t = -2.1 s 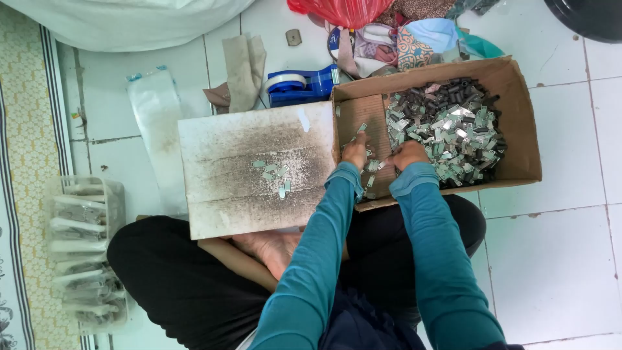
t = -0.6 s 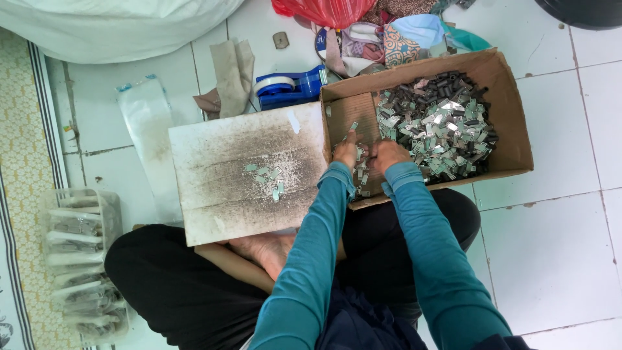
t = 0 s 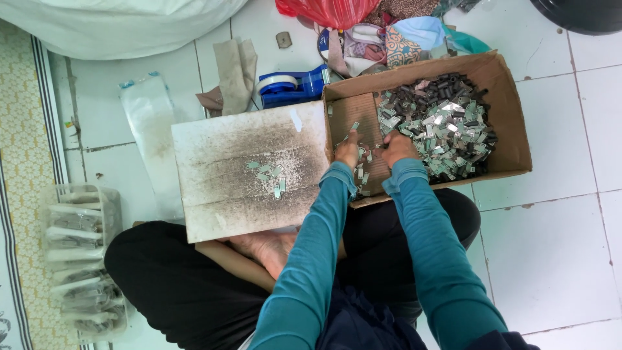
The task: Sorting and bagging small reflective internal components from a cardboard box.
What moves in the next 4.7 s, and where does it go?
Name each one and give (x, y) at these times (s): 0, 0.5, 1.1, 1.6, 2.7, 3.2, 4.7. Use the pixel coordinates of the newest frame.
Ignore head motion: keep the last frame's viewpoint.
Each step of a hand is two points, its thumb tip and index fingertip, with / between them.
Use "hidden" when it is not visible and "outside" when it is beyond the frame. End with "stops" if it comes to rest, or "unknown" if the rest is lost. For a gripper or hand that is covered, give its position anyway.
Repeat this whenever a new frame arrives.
handful of small shiny metal pieces: hidden hidden (363, 152) (363, 152) (365, 141) stops
left hand: (354, 129)/(363, 136) (356, 128)/(364, 138) (354, 130)/(364, 138) (355, 128)/(357, 140) (355, 125)/(366, 127) (342, 122)/(360, 119) (343, 121)/(363, 120)
right hand: (381, 149)/(384, 146) (368, 149)/(370, 141) (385, 150)/(391, 149) (372, 134)/(366, 124) (374, 142)/(373, 133) (365, 144)/(368, 144) (374, 156)/(377, 152)

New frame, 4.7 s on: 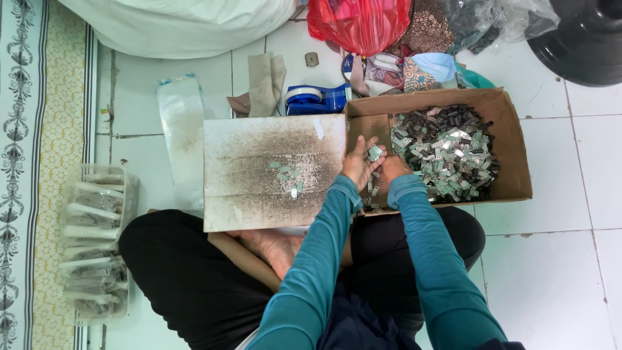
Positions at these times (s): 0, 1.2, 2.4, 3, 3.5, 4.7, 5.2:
handful of small shiny metal pieces: (374, 154) (287, 174) stops
left hand: (358, 135)/(375, 137) (328, 133)/(348, 132) (374, 136)/(370, 142) (373, 138)/(368, 150) (368, 142)/(375, 147) (366, 134)/(380, 134) (367, 132)/(380, 134)
right hand: (381, 173)/(383, 170) (396, 150)/(394, 144) (400, 155)/(399, 156) (381, 158)/(382, 156) (387, 174)/(393, 167) (376, 183)/(377, 184) (389, 161)/(390, 158)

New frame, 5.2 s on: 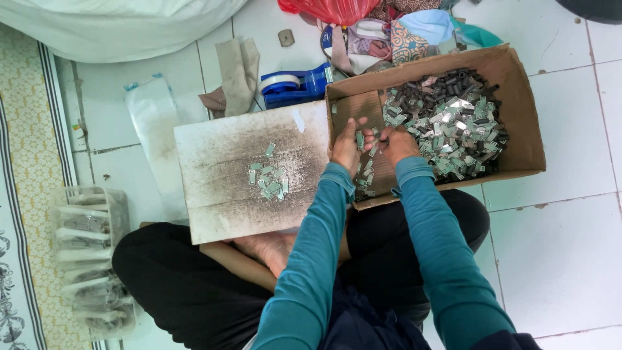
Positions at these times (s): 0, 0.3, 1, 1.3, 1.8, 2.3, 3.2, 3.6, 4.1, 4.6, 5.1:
right hand: (381, 145)/(382, 141) (380, 145)/(382, 140) (376, 137)/(379, 131) (378, 148)/(382, 145) (381, 136)/(389, 135) (386, 131)/(389, 131) (383, 135)/(388, 133) (379, 134)/(378, 130) (387, 134)/(391, 133) (379, 131)/(379, 127) (379, 127)/(379, 126)

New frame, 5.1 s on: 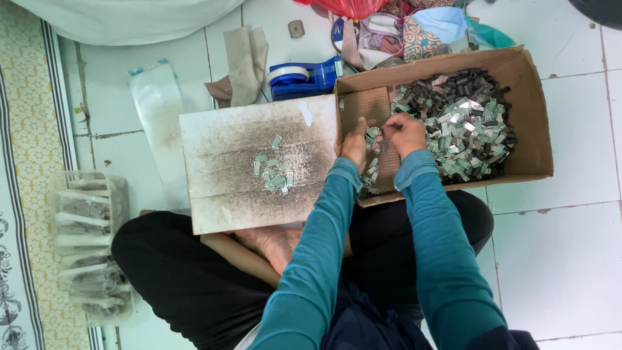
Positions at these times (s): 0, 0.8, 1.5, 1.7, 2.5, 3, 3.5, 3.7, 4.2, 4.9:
handful of small shiny metal pieces: (372, 136) (313, 155) (273, 175) (273, 175) (273, 175) (273, 175) (273, 175) (273, 175) (273, 175) hidden
left hand: (360, 119)/(373, 122) (289, 148)/(309, 141) (377, 129)/(380, 127) (382, 131)/(379, 134) (369, 123)/(377, 129) stops
right hand: (384, 126)/(384, 125) (316, 153)/(312, 144) (400, 137)/(403, 132) (394, 146)/(398, 142) (386, 144)/(389, 140) (394, 140)/(399, 139) (388, 126)/(396, 124) (383, 134)/(396, 130) (379, 137)/(383, 131) (391, 133)/(394, 131)

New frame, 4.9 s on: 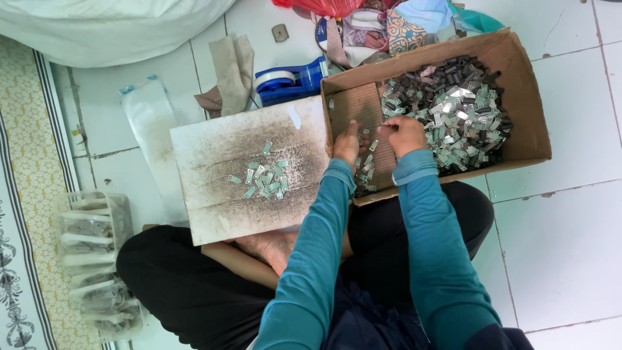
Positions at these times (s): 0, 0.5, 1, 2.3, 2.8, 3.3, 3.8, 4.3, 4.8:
handful of small shiny metal pieces: hidden (361, 139) (364, 137) (364, 141) (365, 140) (365, 140) (360, 143) (294, 179) (260, 204)
left hand: (352, 121)/(361, 126) (353, 122)/(364, 126) (353, 119)/(362, 124) (351, 120)/(364, 124) (353, 120)/(366, 124) (358, 118)/(369, 120) (344, 119)/(364, 116) (280, 152)/(302, 138) (235, 205)/(223, 183)
right hand: (379, 129)/(382, 126) (377, 145)/(392, 134) (379, 124)/(384, 123) (373, 142)/(383, 137) (382, 146)/(385, 140) (376, 155)/(376, 153) (359, 153)/(375, 158) (338, 155)/(338, 150) (307, 172)/(295, 148)

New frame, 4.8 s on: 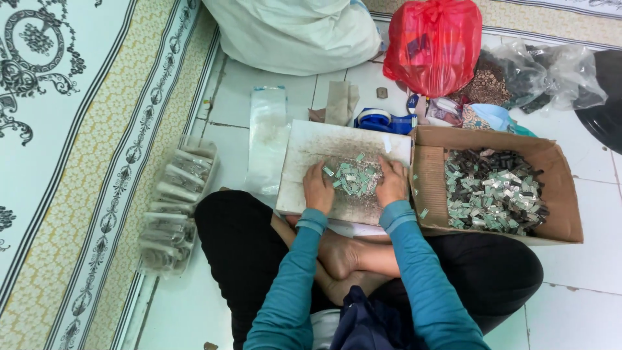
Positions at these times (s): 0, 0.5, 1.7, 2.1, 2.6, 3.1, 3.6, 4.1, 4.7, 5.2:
handful of small shiny metal pieces: (355, 179) (342, 179) (349, 174) (349, 174) (349, 174) (349, 174) (345, 174) (347, 165) (355, 175) (348, 165)
small clear plastic bag: hidden hidden (260, 141) (258, 142) (292, 171) (324, 150) (322, 159) (332, 175) (319, 133) (343, 167)
left hand: (325, 179)/(323, 161) (321, 175)/(324, 161) (238, 151)/(240, 150) (247, 137)/(243, 127) (286, 147)/(280, 124) (300, 148)/(321, 146) (303, 154)/(316, 139) (314, 170)/(325, 158) (293, 133)/(311, 101) (327, 163)/(337, 149)
right hand: (382, 179)/(380, 158) (363, 173)/(353, 160) (271, 167)/(266, 158) (262, 160)/(259, 152) (289, 164)/(294, 159) (331, 131)/(337, 123) (339, 177)/(341, 172) (351, 158)/(354, 154) (352, 171)/(352, 166) (368, 156)/(369, 152)

